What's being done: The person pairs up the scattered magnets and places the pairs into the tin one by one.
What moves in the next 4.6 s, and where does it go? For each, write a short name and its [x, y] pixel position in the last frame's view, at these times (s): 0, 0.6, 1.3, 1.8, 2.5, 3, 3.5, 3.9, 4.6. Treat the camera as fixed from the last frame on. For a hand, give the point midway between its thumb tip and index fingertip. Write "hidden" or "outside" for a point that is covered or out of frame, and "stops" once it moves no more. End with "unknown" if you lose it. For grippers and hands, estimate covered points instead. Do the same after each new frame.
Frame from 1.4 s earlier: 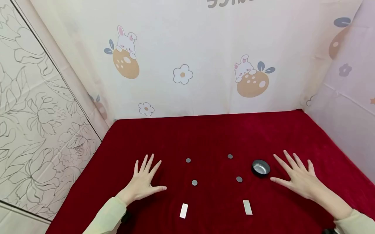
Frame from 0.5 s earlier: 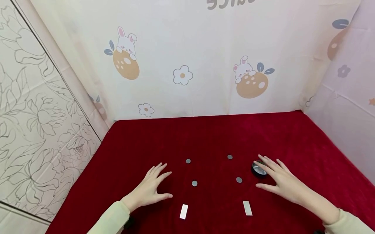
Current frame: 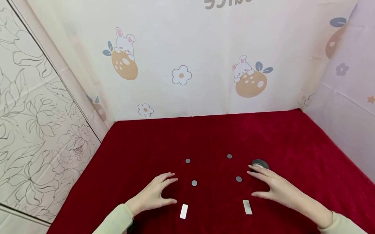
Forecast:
silver rectangular magnet: [184, 211] [184, 211] [184, 212] [187, 210] [198, 210] [203, 210] [206, 210] [207, 209] [210, 209]
silver rectangular magnet: [247, 207] [247, 207] [247, 207] [245, 206] [234, 206] [228, 206] [221, 207] [219, 207] [216, 209]
left hand: [183, 191] [190, 204] [191, 215] [192, 214] [205, 213] [209, 213] [212, 213] [213, 212] [216, 212]
right hand: [256, 186] [252, 203] [252, 211] [252, 208] [241, 209] [233, 210] [227, 211] [224, 211] [222, 209]

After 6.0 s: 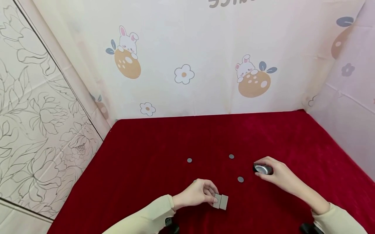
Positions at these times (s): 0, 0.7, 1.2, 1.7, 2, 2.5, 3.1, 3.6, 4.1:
silver rectangular magnet: [217, 201] [232, 181] [242, 174] [249, 169] [252, 168] [258, 167] [260, 168] [261, 168] hidden
silver rectangular magnet: [224, 202] [238, 180] [248, 173] [255, 168] [257, 167] [263, 167] [265, 168] [266, 169] hidden
left hand: [224, 200] [239, 180] [249, 172] [256, 168] [258, 166] [264, 165] stops
right hand: [262, 171] [271, 169] stops

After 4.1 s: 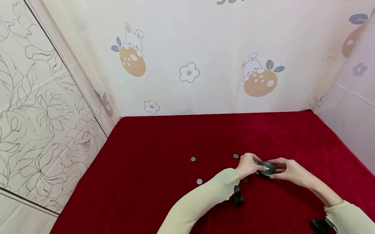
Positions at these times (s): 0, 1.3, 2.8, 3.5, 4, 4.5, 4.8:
gray round magnet: [199, 181] [199, 181] [199, 181] [200, 182] [200, 182] [205, 181] [208, 181]
gray round magnet: [246, 180] [246, 180] [246, 180] [245, 180] [244, 181] [238, 182] [235, 182]
left hand: [271, 167] [249, 169] [207, 180] [207, 185] [207, 185] [212, 184] [216, 184]
right hand: [276, 170] [266, 166] [249, 180] [249, 184] [249, 183] [245, 184] [241, 184]

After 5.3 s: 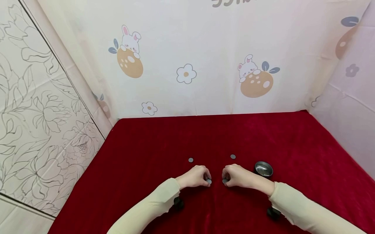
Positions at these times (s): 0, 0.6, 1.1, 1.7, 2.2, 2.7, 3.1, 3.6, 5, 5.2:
gray round magnet: [209, 181] [212, 181] [212, 181] [213, 182] [213, 181] [214, 181] [215, 182] [224, 183] [251, 168] [254, 167]
gray round magnet: [224, 181] [219, 181] [217, 181] [218, 182] [218, 182] [218, 183] [219, 184] [227, 184] [255, 170] [258, 168]
left hand: [217, 185] [220, 184] [220, 184] [223, 183] [224, 185] [225, 185] [225, 186] [234, 186] [262, 172] [264, 171]
right hand: [231, 183] [226, 183] [223, 183] [234, 177] [249, 171] [263, 173] [269, 172] stops

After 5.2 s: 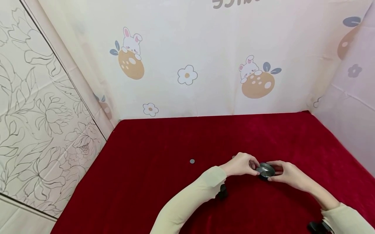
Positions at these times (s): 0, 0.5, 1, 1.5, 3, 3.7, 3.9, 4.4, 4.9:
left hand: [266, 173] [273, 171] [273, 168] [265, 168] [214, 159] [201, 161] stops
right hand: [273, 172] [273, 172] [273, 171] [272, 171] [243, 158] [240, 158] [240, 158] [240, 159] [238, 161]

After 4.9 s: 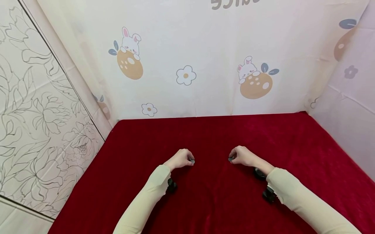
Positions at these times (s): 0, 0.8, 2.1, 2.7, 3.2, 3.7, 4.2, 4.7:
gray round magnet: [193, 161] [202, 162] [210, 162] [211, 163] [211, 162] [213, 162] [216, 163] [228, 163]
gray round magnet: [230, 159] [222, 161] [214, 163] [215, 163] [215, 163] [215, 164] [218, 165] [231, 164]
left hand: [200, 164] [209, 164] [218, 165] [220, 163] [222, 165] [222, 166] [226, 167] [237, 166]
right hand: [236, 161] [229, 162] [221, 165] [226, 162] [241, 161] [257, 165] [269, 169] [273, 172]

